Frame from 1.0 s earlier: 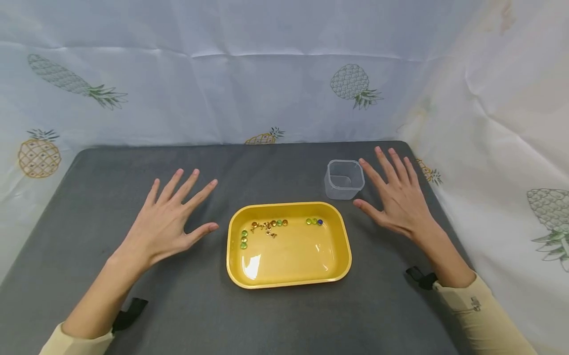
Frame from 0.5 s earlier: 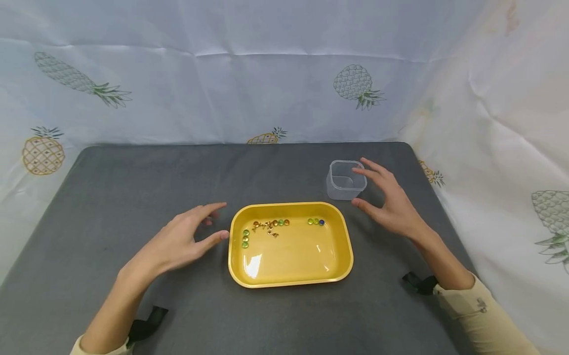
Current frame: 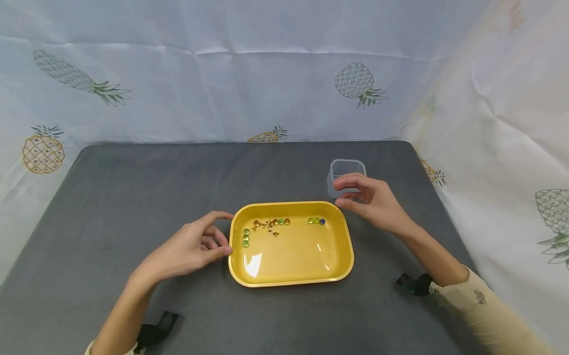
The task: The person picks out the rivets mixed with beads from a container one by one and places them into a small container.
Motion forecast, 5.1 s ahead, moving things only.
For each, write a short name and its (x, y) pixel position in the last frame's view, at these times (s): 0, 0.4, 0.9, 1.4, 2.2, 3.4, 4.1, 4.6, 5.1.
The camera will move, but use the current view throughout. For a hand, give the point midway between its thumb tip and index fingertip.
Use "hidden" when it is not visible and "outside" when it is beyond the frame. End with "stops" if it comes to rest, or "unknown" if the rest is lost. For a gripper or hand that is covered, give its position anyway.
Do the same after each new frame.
right hand: (338, 198) (313, 209) (294, 223) (286, 231) (284, 236) (278, 237) stops

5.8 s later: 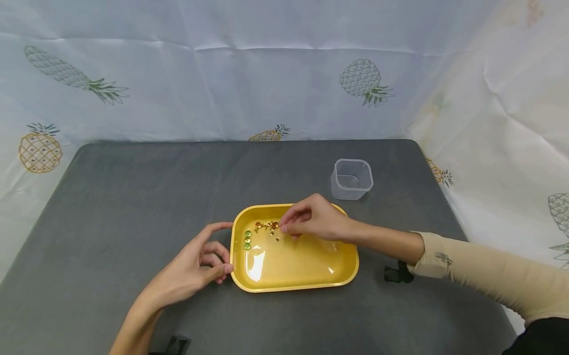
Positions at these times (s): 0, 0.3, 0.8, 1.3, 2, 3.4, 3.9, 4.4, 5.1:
small gold rivet: (281, 228) (284, 220) (290, 211) (301, 200) (320, 182) (351, 162) (352, 163) (349, 165) hidden
right hand: (281, 233) (286, 225) (292, 216) (302, 205) (322, 186) (354, 165) (353, 165) (351, 167) (350, 170)

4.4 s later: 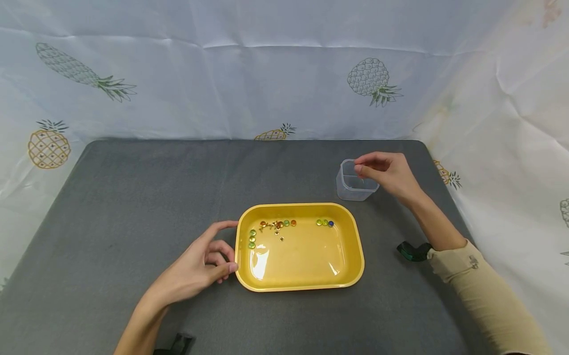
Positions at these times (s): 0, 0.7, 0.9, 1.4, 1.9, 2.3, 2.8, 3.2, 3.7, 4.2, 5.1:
right hand: (358, 167) (357, 170) (356, 170) (356, 170) (356, 169) (354, 169) (344, 172) (326, 180) (299, 201) (280, 222) (279, 239)

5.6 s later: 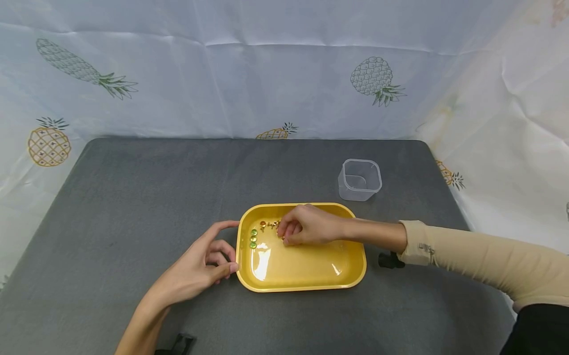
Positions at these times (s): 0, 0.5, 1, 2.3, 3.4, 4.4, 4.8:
small gold rivet: (283, 239) (283, 239) (282, 241) (279, 234) (289, 210) (316, 182) (331, 171)
right hand: (281, 243) (284, 245) (285, 245) (281, 238) (293, 215) (321, 185) (336, 174)

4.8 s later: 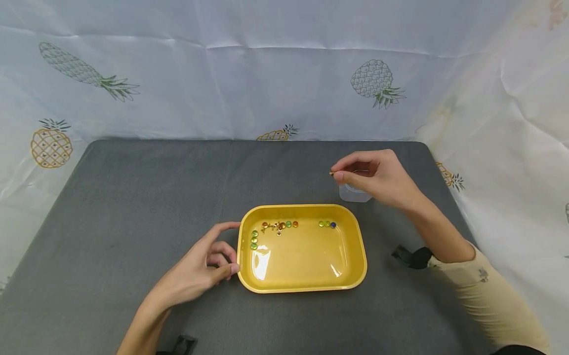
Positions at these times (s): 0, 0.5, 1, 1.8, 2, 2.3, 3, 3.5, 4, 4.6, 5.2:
small gold rivet: (332, 174) (346, 166) (350, 164) (354, 167) (354, 167) (353, 168) (351, 169) (351, 169) (350, 185) (350, 185) hidden
right hand: (337, 177) (351, 168) (356, 167) (359, 168) (358, 170) (358, 170) (356, 171) (356, 171) (357, 170) (353, 170) (337, 170)

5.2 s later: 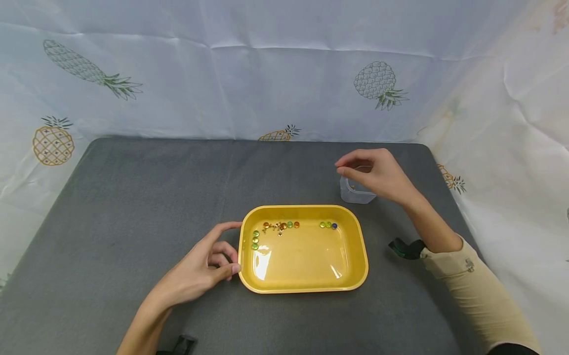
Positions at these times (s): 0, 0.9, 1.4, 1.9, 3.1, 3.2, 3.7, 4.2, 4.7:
right hand: (340, 171) (301, 184) (283, 199) (275, 203) (276, 235) (277, 238) (277, 239) (279, 242) (279, 245)

